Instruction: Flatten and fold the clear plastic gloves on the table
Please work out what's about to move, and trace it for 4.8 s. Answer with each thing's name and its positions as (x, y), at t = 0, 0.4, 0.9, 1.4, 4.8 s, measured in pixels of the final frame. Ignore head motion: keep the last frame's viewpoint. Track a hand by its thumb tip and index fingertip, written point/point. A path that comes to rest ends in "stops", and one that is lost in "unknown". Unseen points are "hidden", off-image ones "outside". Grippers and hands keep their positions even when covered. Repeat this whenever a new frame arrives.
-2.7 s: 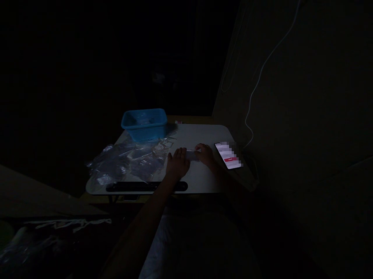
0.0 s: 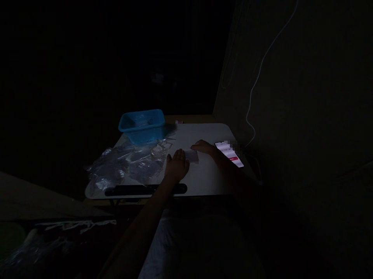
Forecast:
folded clear plastic glove: (190, 157) (191, 157) (191, 156) (190, 155) (184, 150)

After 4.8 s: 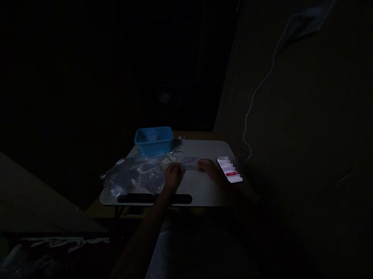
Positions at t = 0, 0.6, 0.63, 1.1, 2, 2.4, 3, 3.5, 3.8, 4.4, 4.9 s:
folded clear plastic glove: (189, 164) (164, 134) (162, 133) (152, 139) stops
clear plastic glove: hidden hidden hidden hidden hidden (167, 162) (191, 151) (191, 158) (193, 168) (195, 170) (198, 164)
right hand: (197, 163)/(199, 167) (180, 135)/(182, 137) (177, 133)/(180, 136) (159, 139)/(159, 138) (178, 152)/(175, 149) (184, 149)/(183, 151) (201, 148)/(198, 149) (200, 150)/(200, 146) (202, 160)/(203, 162) (206, 161)/(205, 158) (209, 152)/(212, 158)

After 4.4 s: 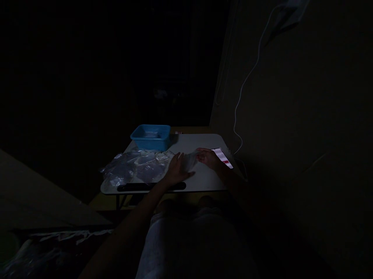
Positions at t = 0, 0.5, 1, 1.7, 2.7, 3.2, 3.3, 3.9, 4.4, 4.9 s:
clear plastic glove: (189, 160) (191, 154) (192, 144) (194, 149) (192, 152) (193, 154) (192, 147) (192, 151) (188, 153) (184, 153)
left hand: (191, 172)/(184, 154) (179, 147)/(181, 148) (178, 137)/(178, 139) (179, 135)/(176, 139) (178, 133)/(176, 137) (180, 136)/(176, 140) (180, 138)/(176, 142) (182, 154)/(181, 157) (174, 157)/(175, 159) (157, 152)/(155, 152)
right hand: (199, 152)/(198, 149) (201, 143)/(204, 149) (201, 141)/(202, 140) (206, 137)/(205, 135) (199, 173)/(198, 172) (200, 143)/(197, 140) (200, 142)/(198, 139) (203, 140)/(199, 140) (198, 154)/(195, 144) (197, 162)/(196, 157)

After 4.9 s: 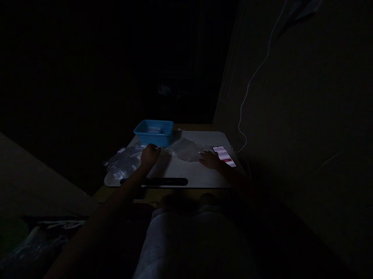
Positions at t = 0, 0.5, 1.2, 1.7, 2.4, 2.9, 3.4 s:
clear plastic glove: (186, 150) (194, 143) stops
clear plastic glove: hidden (153, 160) (157, 159) (162, 157) (176, 168) (186, 161) (193, 163)
left hand: (160, 148)/(157, 148) (138, 160)/(130, 153) (165, 168)/(162, 172) (161, 158)/(163, 162) (171, 152)/(170, 155) (177, 152)/(175, 154) (181, 160)/(182, 155)
right hand: (199, 160)/(199, 155) (206, 151)/(208, 150) (197, 156)/(197, 149) (186, 159)/(183, 153) (180, 160)/(179, 148) (191, 156)/(191, 156) unknown

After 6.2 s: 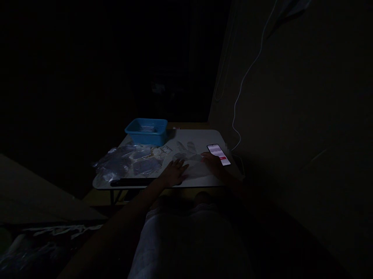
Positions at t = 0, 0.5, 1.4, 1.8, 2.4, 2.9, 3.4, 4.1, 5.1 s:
right hand: (205, 159)/(200, 154) (201, 170)/(194, 166) (197, 163)/(192, 156) (196, 161)/(191, 155) (198, 159)/(195, 150) (197, 159)/(194, 151) (200, 161)/(194, 153) (196, 164)/(190, 152) (200, 162)/(195, 151)

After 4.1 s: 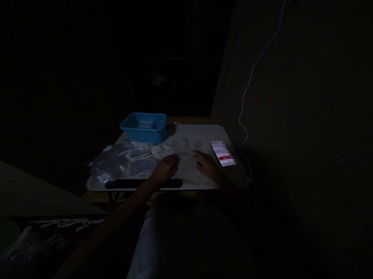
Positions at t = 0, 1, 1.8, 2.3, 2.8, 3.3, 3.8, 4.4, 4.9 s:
clear plastic glove: (186, 158) (187, 158) (189, 163) (190, 166) (189, 151) (189, 156) stops
left hand: (177, 165)/(181, 159) (176, 166)/(181, 159) (178, 188)/(185, 181) (176, 168)/(178, 172) (173, 154)/(174, 155) (174, 161)/(172, 155) (175, 162)/(173, 156) (186, 166)/(182, 158) (186, 167)/(179, 157)
right hand: (198, 163)/(191, 151) (202, 161)/(196, 150) (209, 192)/(203, 174) (203, 173)/(201, 169) (201, 153)/(203, 158) (202, 158)/(204, 151) (203, 160)/(202, 155) (204, 160)/(202, 156) (189, 175)/(187, 163)

